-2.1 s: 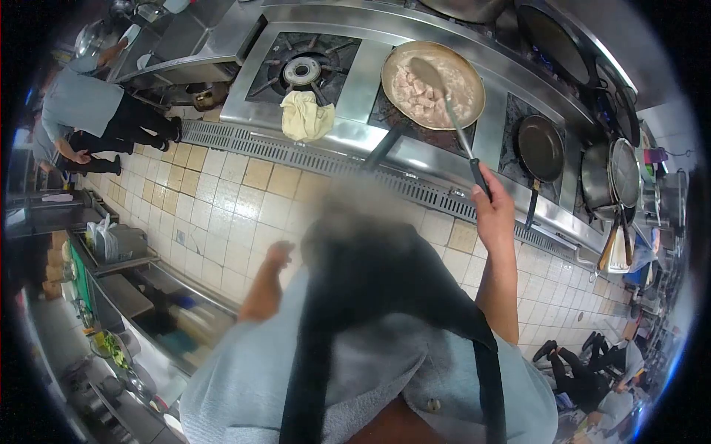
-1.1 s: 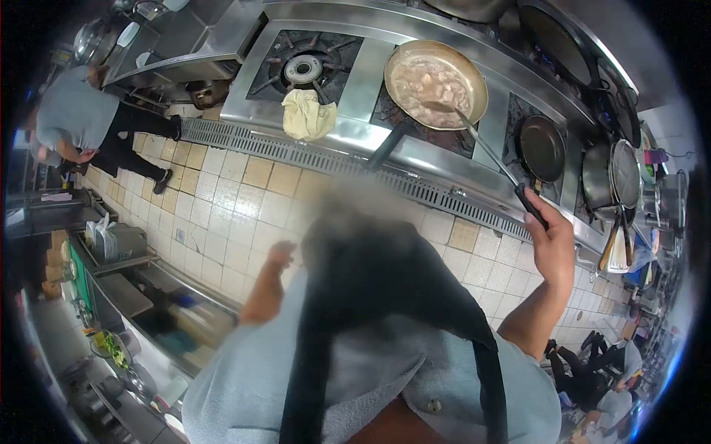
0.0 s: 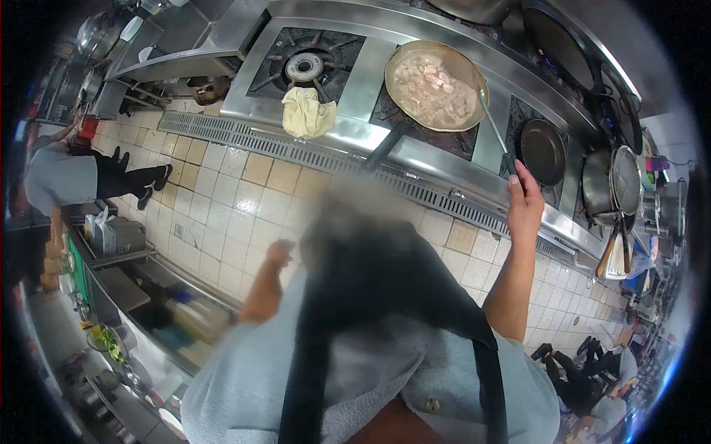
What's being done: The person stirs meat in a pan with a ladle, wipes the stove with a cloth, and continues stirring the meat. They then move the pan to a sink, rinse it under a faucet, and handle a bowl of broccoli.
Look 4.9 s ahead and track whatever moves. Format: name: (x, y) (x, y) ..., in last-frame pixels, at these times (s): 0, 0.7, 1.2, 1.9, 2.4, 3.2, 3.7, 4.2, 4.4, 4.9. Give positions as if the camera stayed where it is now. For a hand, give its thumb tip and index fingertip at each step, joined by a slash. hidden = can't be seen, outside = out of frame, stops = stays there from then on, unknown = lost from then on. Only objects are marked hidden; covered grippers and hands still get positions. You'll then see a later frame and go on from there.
long metal spoon with black handle: (490, 120) (459, 141) (458, 136) (453, 126) (457, 151) (462, 126) (436, 129) (450, 123) (443, 120) (443, 107)
left hand: (293, 243)/(290, 239) (293, 241)/(289, 239) (295, 236)/(292, 234) (284, 232)/(285, 229) (265, 227)/(263, 228) (258, 245)/(261, 239) (269, 222)/(268, 217) (274, 225)/(274, 222) (276, 219)/(276, 217) (275, 236)/(276, 226)
right hand: (513, 177)/(516, 163) (483, 177)/(478, 165) (488, 190)/(491, 170) (471, 189)/(476, 169) (492, 229)/(496, 203) (467, 188)/(478, 171) (452, 157)/(450, 154) (463, 193)/(472, 174) (459, 185)/(470, 169) (456, 161)/(464, 140)

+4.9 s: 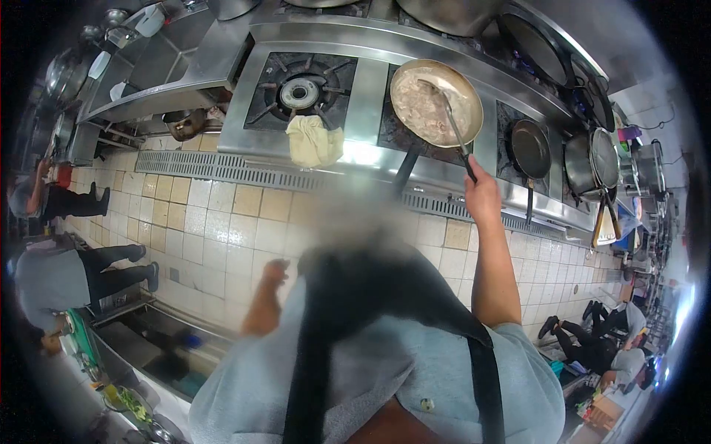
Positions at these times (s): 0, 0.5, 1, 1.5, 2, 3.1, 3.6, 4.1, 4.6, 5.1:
long metal spoon with black handle: (454, 128) (490, 154) (462, 144) (473, 137) (450, 155) (457, 135) (473, 136) (469, 144) (466, 159) (489, 137)
left hand: (288, 268)/(286, 258) (287, 260)/(285, 251) (290, 244)/(289, 244) (289, 258)/(287, 258) (287, 254)/(286, 250) (288, 255)/(286, 256) (288, 254)/(286, 254) (291, 261)/(287, 252) (290, 254)/(288, 251) (287, 267)/(283, 257)
right hand: (472, 176)/(476, 156) (523, 215)/(523, 190) (485, 198)/(488, 180) (485, 183)/(489, 172) (474, 184)/(465, 174) (482, 185)/(485, 168) (488, 182)/(491, 170) (492, 195)/(492, 180) (498, 210)/(499, 192) (504, 189)/(508, 175)

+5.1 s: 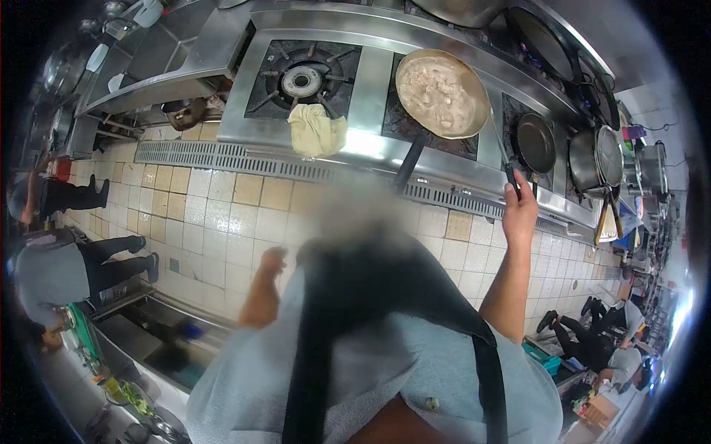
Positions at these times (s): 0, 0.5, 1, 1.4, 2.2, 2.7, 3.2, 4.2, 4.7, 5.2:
long metal spoon with black handle: (497, 130) (448, 140) (479, 128) (459, 125) (488, 154) (500, 136) (468, 145) (470, 122) (480, 143) (469, 135)
left hand: (288, 257)/(284, 247) (287, 245)/(285, 240) (290, 253)/(286, 247) (293, 250)/(288, 238) (292, 243)/(289, 242) (288, 253)/(289, 242) (291, 242)/(289, 240) stops
right hand: (510, 183)/(515, 170) (469, 169)/(461, 159) (493, 183)/(495, 167) (475, 179)/(479, 162) (516, 207)/(518, 188) (507, 182)/(511, 169) (488, 178)/(481, 169) (493, 174)/(495, 156) (504, 194)/(505, 174) (482, 171)/(481, 160)

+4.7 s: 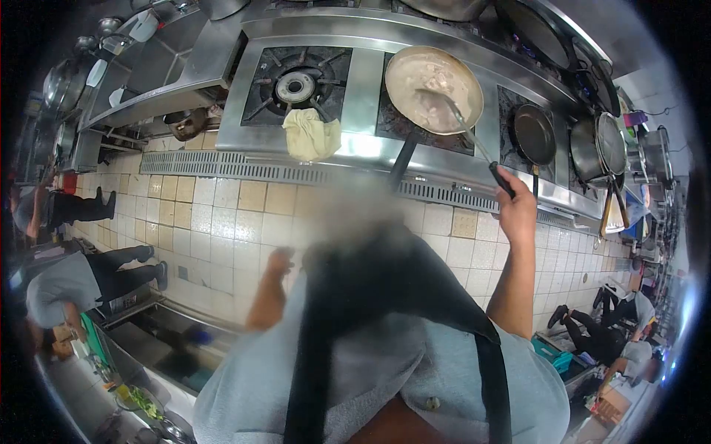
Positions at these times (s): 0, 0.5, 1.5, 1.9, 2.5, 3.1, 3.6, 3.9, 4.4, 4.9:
long metal spoon with black handle: (472, 137) (461, 129) (457, 136) (453, 131) (461, 133) (458, 137) (480, 122) (460, 126) (475, 117) (485, 123)
right hand: (499, 187)/(500, 167) (476, 165)/(475, 155) (474, 172)/(472, 160) (478, 166)/(471, 155) (491, 189)/(493, 166) (493, 192)/(492, 171) (502, 179)/(504, 159) (484, 182)/(487, 163) (486, 160)/(492, 146) (507, 176)/(511, 157)

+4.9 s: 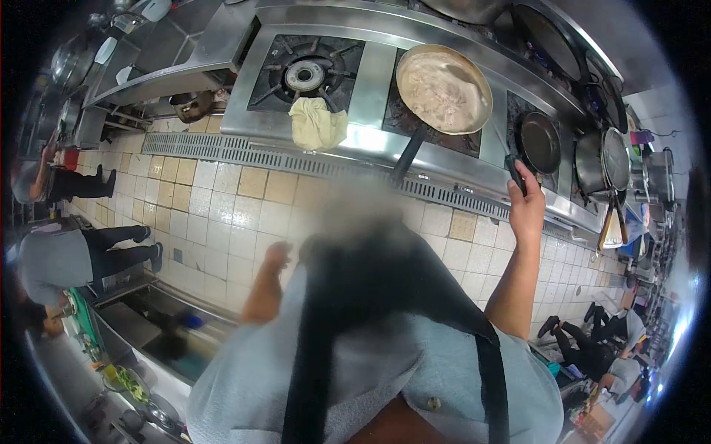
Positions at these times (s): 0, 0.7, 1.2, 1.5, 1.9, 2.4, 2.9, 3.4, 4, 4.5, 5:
long metal spoon with black handle: (493, 125) (463, 135) (483, 151) (466, 136) (498, 129) (451, 133) (480, 135) (494, 125) (490, 140) (490, 162) (495, 120)
left hand: (291, 243)/(289, 241) (290, 239)/(289, 236) (295, 239)/(292, 233) (294, 230)/(292, 230) (291, 242)/(291, 238) (293, 238)/(291, 232) (297, 244)/(295, 236) (315, 237)/(310, 233) (322, 266)/(317, 263) (319, 279)/(314, 276) (341, 291)/(334, 287)
right hand: (512, 180)/(517, 162) (485, 172)/(479, 158) (513, 214)/(514, 189) (490, 191)/(493, 170) (511, 183)/(515, 168) (476, 164)/(467, 154) (503, 182)/(498, 165) (505, 169)/(508, 151) (518, 194)/(517, 170) (525, 215)/(522, 191) (523, 172)/(522, 155)

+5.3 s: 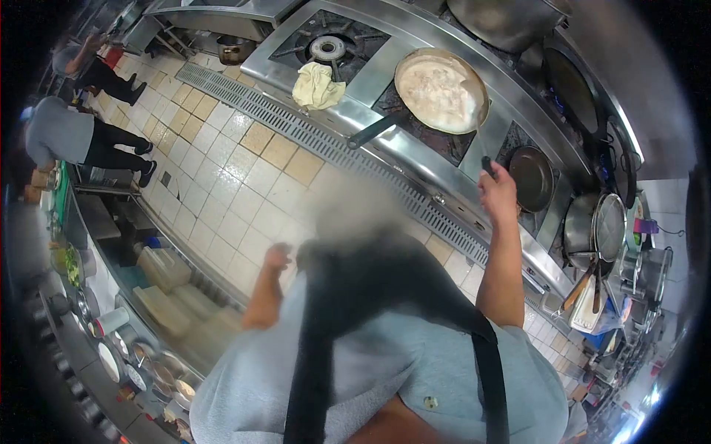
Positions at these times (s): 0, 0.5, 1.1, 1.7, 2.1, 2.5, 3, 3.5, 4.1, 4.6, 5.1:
long metal spoon with black handle: (480, 134) (460, 134) (459, 126) (463, 132) (469, 145) (495, 128) (454, 135) (480, 131) (457, 118) (495, 117) (464, 126)
left hand: (290, 248)/(287, 242) (290, 262)/(284, 256) (290, 252)/(286, 246) (291, 259)/(288, 259) (290, 245)/(287, 240) (289, 248)/(285, 241) (288, 246)/(285, 246) (290, 252)/(287, 245) (289, 266)/(290, 250) (290, 263)/(288, 251) (288, 251)/(286, 244)
right hand: (484, 173)/(488, 162) (481, 170)/(477, 159) (477, 177)/(483, 159) (486, 185)/(488, 162) (499, 198)/(501, 175) (503, 177)/(509, 159) (471, 164)/(465, 156) (495, 181)/(500, 162) (482, 178)/(484, 155) (507, 166)/(513, 147) (486, 182)/(489, 160)

